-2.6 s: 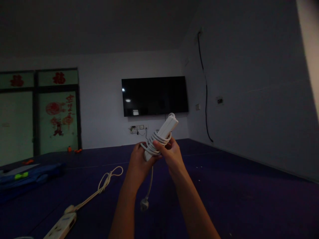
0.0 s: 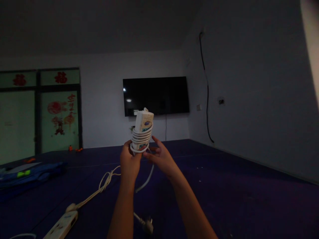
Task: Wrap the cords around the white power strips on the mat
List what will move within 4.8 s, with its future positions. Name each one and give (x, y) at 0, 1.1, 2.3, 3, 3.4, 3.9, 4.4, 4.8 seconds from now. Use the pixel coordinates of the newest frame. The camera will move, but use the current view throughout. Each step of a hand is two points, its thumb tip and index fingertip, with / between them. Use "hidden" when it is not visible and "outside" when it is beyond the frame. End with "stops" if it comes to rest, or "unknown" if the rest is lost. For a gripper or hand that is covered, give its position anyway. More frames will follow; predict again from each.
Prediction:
white power strip with blue sockets and cord: (143, 131) (121, 133) (162, 139) (176, 135) (172, 137) (171, 138) (166, 140) (166, 140)
left hand: (144, 145)/(137, 140) (132, 143)/(125, 140) (158, 153)/(153, 149) (164, 173)/(162, 180) (187, 175)/(193, 174) (158, 158)/(159, 150) (159, 157)/(156, 147) (154, 160)/(150, 159)
right hand: (144, 154)/(151, 136) (185, 165)/(182, 164) (152, 146)/(161, 136) (166, 137)/(178, 129) (163, 138)/(173, 131) (161, 140)/(170, 136) (157, 143)/(164, 136) (156, 143)/(165, 135)

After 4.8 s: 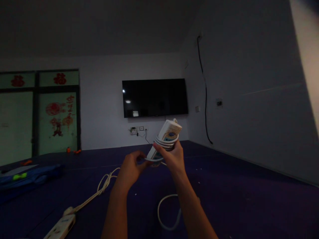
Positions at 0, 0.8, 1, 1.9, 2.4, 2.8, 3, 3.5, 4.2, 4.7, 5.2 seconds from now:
white power strip with blue sockets and cord: (164, 141) (161, 141) (154, 140) (136, 143) (118, 138) (94, 144) (90, 146) (113, 150) (154, 150) (164, 149) (164, 147)
left hand: (152, 162)/(148, 161) (162, 161)/(154, 143) (155, 152)/(150, 142) (139, 142)/(136, 143) (121, 138)/(120, 138) (96, 141)/(98, 144) (94, 144)/(95, 146) (117, 146)/(115, 147) (157, 153)/(154, 145) (162, 159)/(158, 156) (164, 177)/(159, 182)
right hand: (155, 145)/(163, 137) (150, 148)/(158, 138) (148, 149)/(154, 137) (155, 154)/(155, 150) (164, 170)/(161, 168) (185, 173)/(186, 173) (194, 174)/(194, 170) (181, 175)/(183, 176) (163, 141)/(156, 144) (163, 142)/(164, 140) (159, 145)/(163, 139)

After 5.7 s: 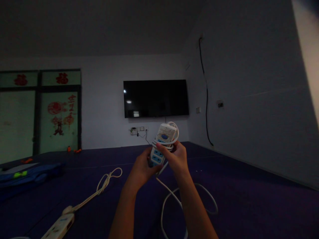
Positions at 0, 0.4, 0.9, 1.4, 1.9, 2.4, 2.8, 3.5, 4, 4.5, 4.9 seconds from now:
white power strip with blue sockets and cord: (162, 146) (157, 145) (143, 140) (126, 138) (127, 138) (142, 140) (157, 149) (163, 150) (164, 148) (155, 146) (145, 142)
left hand: (162, 166)/(158, 151) (159, 162)/(156, 152) (150, 151)/(143, 148) (137, 146)/(131, 145) (137, 146)/(113, 135) (146, 155)/(138, 142) (158, 164)/(153, 153) (157, 169)/(149, 174) (157, 158)/(155, 159) (158, 158)/(152, 142) (153, 152)/(145, 141)
right hand: (157, 145)/(161, 140) (151, 148)/(155, 141) (148, 150)/(150, 140) (134, 182)/(130, 176) (135, 171)/(131, 171) (157, 143)/(155, 134) (161, 144)/(162, 139) (165, 141)/(167, 136) (167, 141)/(169, 136) (156, 144)/(159, 137) (152, 152)/(153, 140)

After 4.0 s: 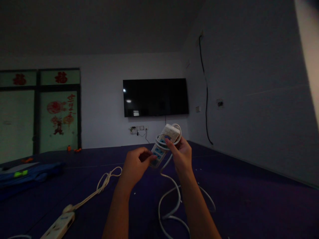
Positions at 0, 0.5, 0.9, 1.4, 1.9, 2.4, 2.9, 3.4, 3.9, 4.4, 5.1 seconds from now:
white power strip with blue sockets and cord: (163, 147) (154, 145) (144, 141) (142, 144) (142, 141) (159, 150) (174, 159) (170, 146) (166, 154) (162, 145) (146, 138)
left hand: (156, 157)/(154, 158) (157, 157)/(151, 141) (152, 151)/(144, 140) (150, 150)/(139, 136) (149, 153)/(139, 137) (162, 162)/(156, 146) (171, 173)/(168, 156) (173, 183)/(169, 188) (161, 162)/(155, 152) (165, 162)/(159, 141) (154, 152)/(138, 134)
right hand: (166, 140)/(168, 135) (155, 143)/(158, 136) (151, 152)/(152, 139) (149, 161)/(142, 157) (160, 140)/(156, 137) (165, 140)/(166, 137) (175, 139)/(176, 137) (167, 141)/(172, 135) (167, 140)/(169, 136) (161, 140)/(166, 132) (155, 149)/(155, 143)

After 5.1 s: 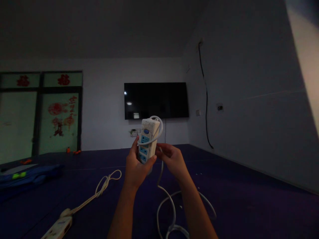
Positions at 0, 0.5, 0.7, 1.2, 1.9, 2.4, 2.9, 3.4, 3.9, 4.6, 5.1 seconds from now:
white power strip with blue sockets and cord: (148, 141) (134, 143) (130, 142) (153, 145) (160, 147) (163, 145) (153, 144) (141, 143) (127, 141) (113, 145) (128, 179)
left hand: (155, 155)/(139, 137) (141, 147)/(133, 140) (139, 147)/(129, 140) (154, 156)/(145, 139) (148, 154)/(146, 160) (157, 168)/(153, 173) (155, 159)/(149, 142) (138, 157)/(134, 138) (129, 154)/(120, 138) (113, 157)/(106, 143) (124, 193)/(128, 177)
right hand: (156, 153)/(155, 146) (146, 163)/(147, 158) (141, 172)/(142, 163) (153, 151)/(156, 141) (160, 151)/(166, 140) (163, 150)/(170, 137) (152, 154)/(159, 139) (163, 142)/(152, 144) (136, 186)/(133, 172) (162, 156)/(164, 166) (184, 146)/(175, 148)

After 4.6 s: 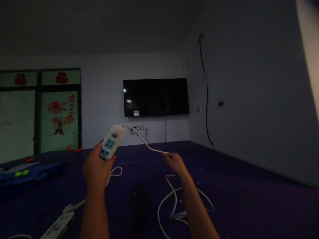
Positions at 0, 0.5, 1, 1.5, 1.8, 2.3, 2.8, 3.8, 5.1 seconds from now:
white power strip with blue sockets and cord: (112, 143) (128, 176) (134, 185) (132, 196) (134, 219) (133, 223) (131, 232) (97, 229) (100, 230)
left hand: (112, 154)/(104, 141) (124, 189)/(128, 174) (133, 192)/(133, 184) (147, 187)/(144, 167) (160, 167)/(156, 153) (145, 151)/(143, 152) (125, 149)/(121, 151) (115, 149)/(114, 148) (160, 157)/(158, 146)
right hand: (162, 152)/(164, 163) (183, 142)/(175, 144) (181, 138)/(171, 140) (166, 138)/(159, 139) (158, 139)/(150, 141) (140, 157)/(133, 156) (148, 196)/(148, 187) (167, 161)/(168, 166) (153, 145)/(146, 147)

